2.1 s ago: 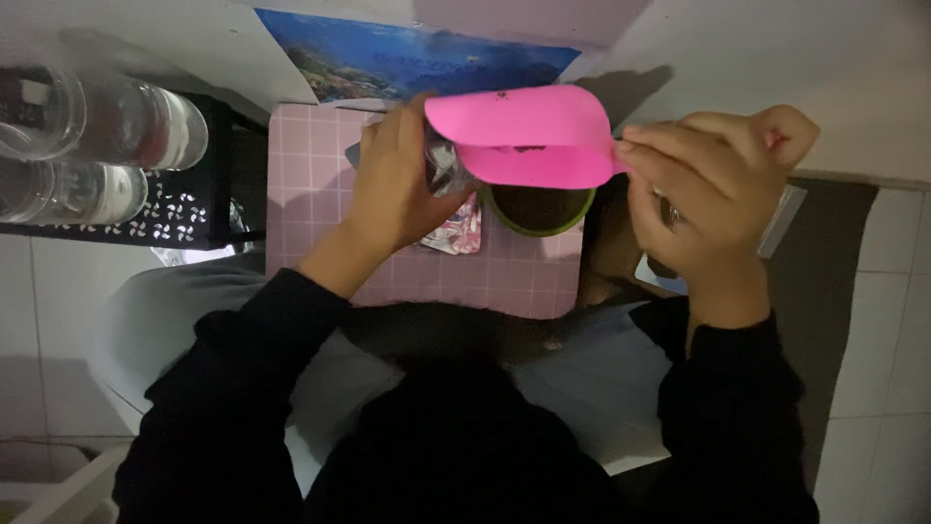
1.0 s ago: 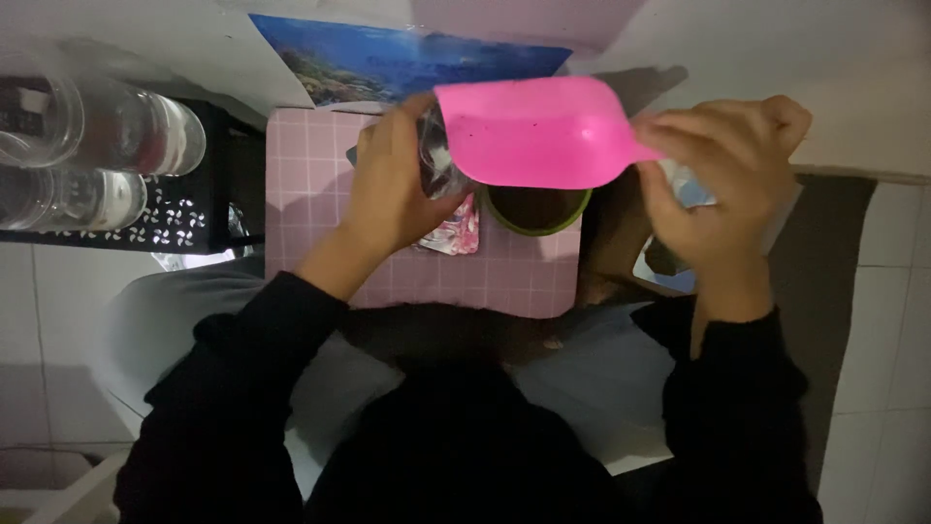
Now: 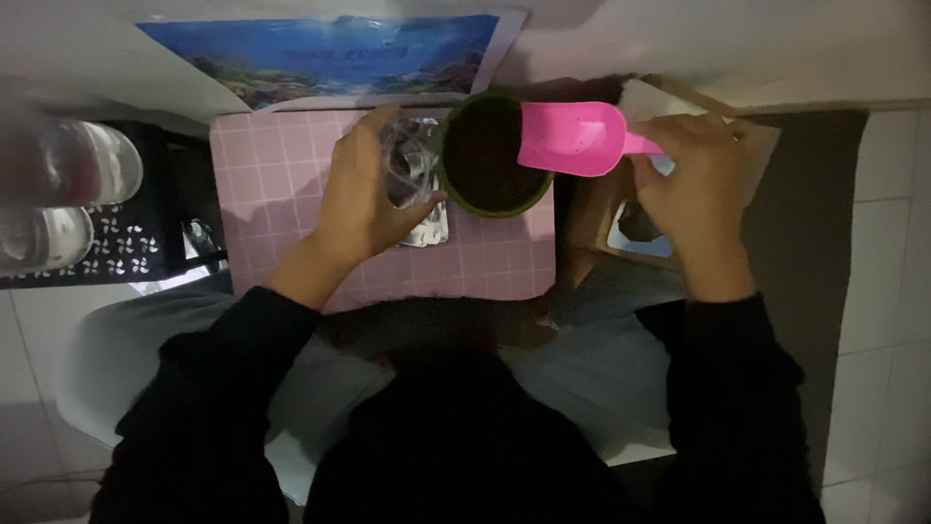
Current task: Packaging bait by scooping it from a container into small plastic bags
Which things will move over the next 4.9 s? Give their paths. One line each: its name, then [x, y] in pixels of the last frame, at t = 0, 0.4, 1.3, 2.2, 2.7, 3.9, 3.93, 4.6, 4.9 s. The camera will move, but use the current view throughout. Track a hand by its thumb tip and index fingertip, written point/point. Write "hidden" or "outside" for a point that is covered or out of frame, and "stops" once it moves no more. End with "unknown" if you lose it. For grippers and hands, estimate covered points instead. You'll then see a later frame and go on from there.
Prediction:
pink plastic scoop: [575, 138] [553, 144] [551, 146] [579, 133] [585, 120] [481, 120] [476, 120] [452, 110] [447, 111]
small clear zip pouch of bait: [412, 159] [415, 160] [410, 157] [409, 158] [406, 159] [375, 163] [372, 164] [358, 154] [360, 154]
left hand: [442, 192]/[395, 110] [444, 194]/[405, 113] [447, 187]/[404, 106] [443, 188]/[395, 109] [441, 190]/[392, 103] [416, 190]/[361, 95] [421, 184]/[366, 91] [401, 172]/[335, 88] [400, 169]/[338, 86]
right hand: [638, 146]/[632, 132] [608, 156]/[598, 136] [603, 163]/[601, 143] [631, 175]/[644, 147] [645, 157]/[659, 133] [567, 120]/[572, 100] [561, 119]/[563, 94] [548, 103]/[532, 70] [547, 104]/[532, 68]

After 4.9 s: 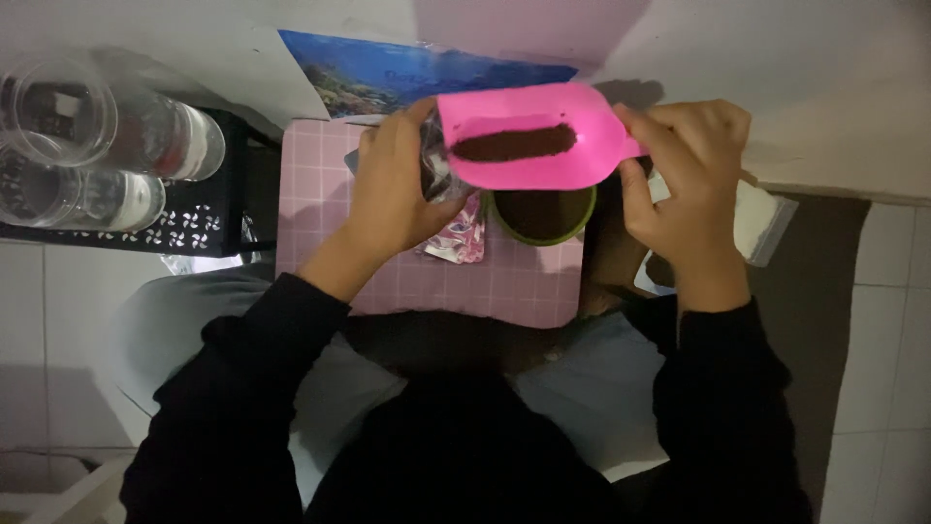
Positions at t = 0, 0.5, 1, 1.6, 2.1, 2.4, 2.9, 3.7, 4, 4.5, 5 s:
right hand: [621, 143]/[617, 111] [632, 146]/[616, 114] [633, 147]/[618, 118] [636, 149]/[621, 120] [637, 155]/[619, 125] [639, 148]/[619, 122] [644, 147]/[622, 123] [640, 155]/[616, 127] [645, 147]/[619, 129] [639, 142]/[615, 134] [642, 147]/[611, 139]

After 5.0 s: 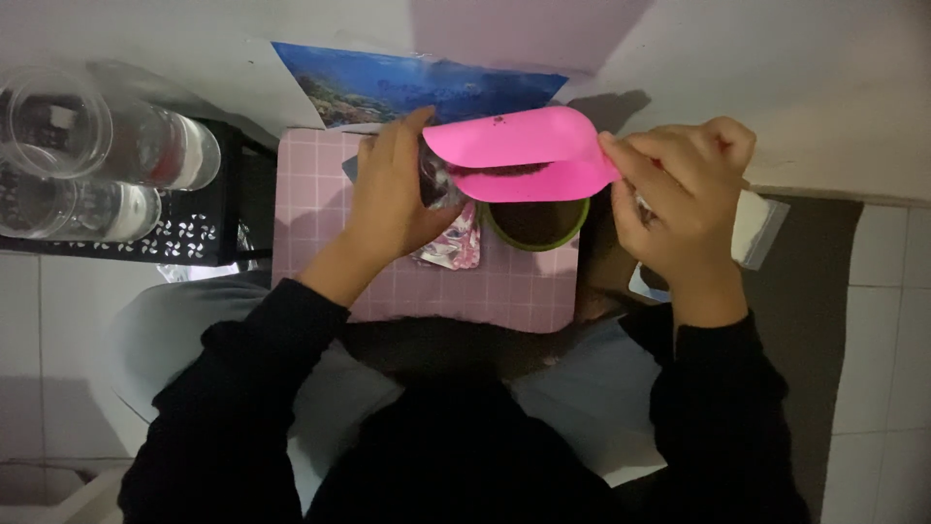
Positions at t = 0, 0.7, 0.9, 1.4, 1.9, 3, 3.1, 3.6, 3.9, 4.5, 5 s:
pink plastic scoop: [521, 156] [520, 158] [519, 158] [531, 150] [610, 134] [584, 187] [576, 188] [582, 188] [596, 193] [604, 187] [615, 170]
small clear zip pouch of bait: [435, 179] [435, 180] [436, 180] [436, 170] [448, 172] [463, 180] stops
left hand: [462, 200]/[429, 112] [468, 200]/[430, 114] [465, 207]/[429, 115] [468, 198]/[433, 115] [475, 201]/[433, 117] [479, 217]/[457, 135] [477, 215]/[455, 135] [476, 217]/[455, 136] [478, 215]/[458, 135] [478, 215]/[456, 133] [486, 215]/[461, 129]
right hand: [630, 154]/[600, 146] [629, 150]/[601, 146] [627, 160]/[598, 148] [634, 158]/[614, 139] [690, 169]/[694, 137] [636, 198]/[630, 181] [622, 199]/[618, 182] [623, 198]/[622, 185] [636, 211]/[635, 193] [652, 223]/[659, 197] [657, 205]/[672, 185]

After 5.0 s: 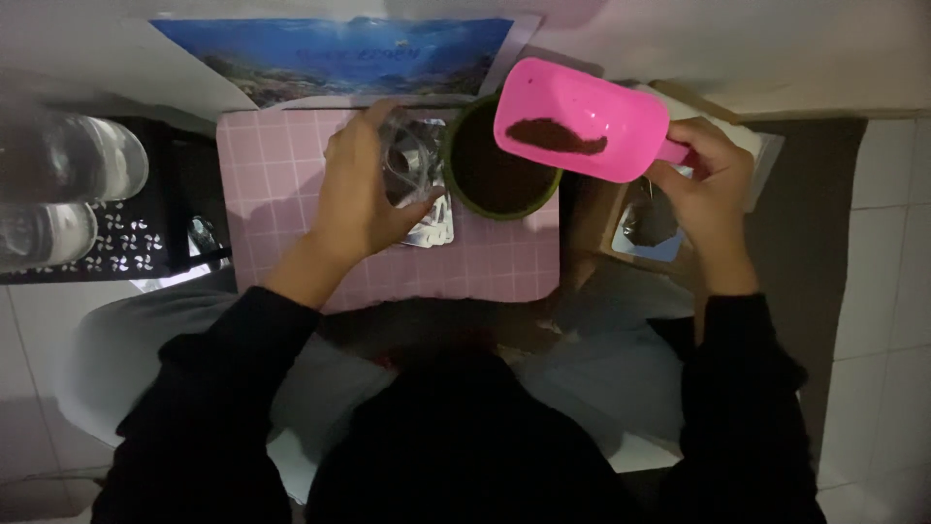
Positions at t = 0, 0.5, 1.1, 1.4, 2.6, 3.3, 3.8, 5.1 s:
pink plastic scoop: [585, 122] [560, 121] [462, 108] [452, 112] [452, 124] [449, 127] stops
small clear zip pouch of bait: [410, 157] [409, 153] [386, 142] [387, 141] [385, 147] stops
left hand: [444, 192]/[397, 98] [437, 182]/[388, 92] [425, 169]/[364, 81] [424, 176]/[366, 80] stops
right hand: [634, 157]/[649, 133] [650, 134]/[649, 104] [592, 104]/[578, 71] [598, 101]/[570, 78] [595, 108]/[566, 84] [596, 108]/[565, 87] [596, 106]/[565, 88] [588, 110]/[564, 94]

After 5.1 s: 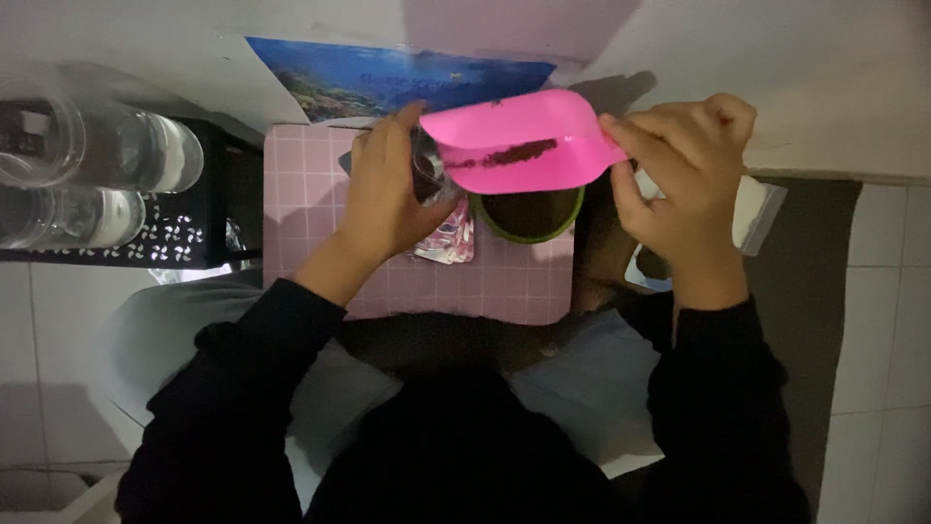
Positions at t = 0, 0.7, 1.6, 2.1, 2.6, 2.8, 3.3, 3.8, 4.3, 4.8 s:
pink plastic scoop: [519, 143] [518, 142] [520, 147] [594, 157] [550, 192] [562, 222] stops
small clear zip pouch of bait: [428, 167] [428, 168] [429, 170] [438, 164] [441, 169] [425, 163] [434, 160] [459, 138] [477, 134] [470, 140]
left hand: [458, 192]/[421, 108] [461, 191]/[420, 103] [456, 191]/[422, 107] [468, 193]/[418, 111] [483, 197]/[418, 109] [475, 187]/[394, 109] [388, 138]/[342, 77] [401, 150]/[410, 146] [414, 158]/[432, 172] [411, 157]/[435, 160]
right hand: [622, 143]/[603, 128] [628, 137]/[601, 131] [622, 151]/[601, 135] [662, 175]/[655, 146] [579, 183]/[574, 191] [505, 192]/[507, 143] [462, 163]/[455, 187] [490, 143]/[503, 190] [503, 159]/[500, 166] [516, 157]/[508, 169]

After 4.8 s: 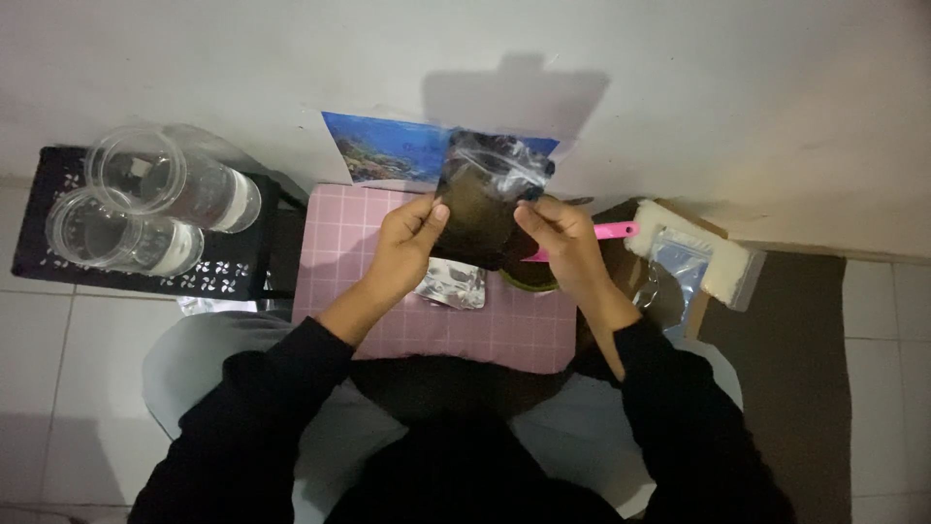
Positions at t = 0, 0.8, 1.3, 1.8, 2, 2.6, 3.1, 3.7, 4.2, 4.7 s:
pink plastic scoop: [560, 245] [560, 245] [560, 245] [556, 233] [562, 237] [578, 231] [589, 234] [601, 235] [612, 218] [608, 210]
small clear zip pouch of bait: [489, 195] [496, 207] [456, 231] [447, 226] [456, 231] [467, 228] [472, 227] stops
left hand: [438, 208]/[458, 212] [442, 215]/[458, 216] [509, 271]/[423, 181] [465, 252]/[442, 177] [463, 256]/[450, 184] [476, 251]/[465, 183] [482, 246]/[473, 187] [492, 255]/[469, 181] [494, 256]/[468, 185] [494, 251]/[476, 185]
right hand: [527, 210]/[520, 220] [532, 213]/[529, 236] [489, 255]/[492, 285] [598, 221]/[572, 187] [597, 235]/[586, 214] [611, 249]/[610, 236] [627, 261]/[629, 242] [646, 271]/[649, 255] [654, 264]/[660, 249] [655, 249]/[661, 231]

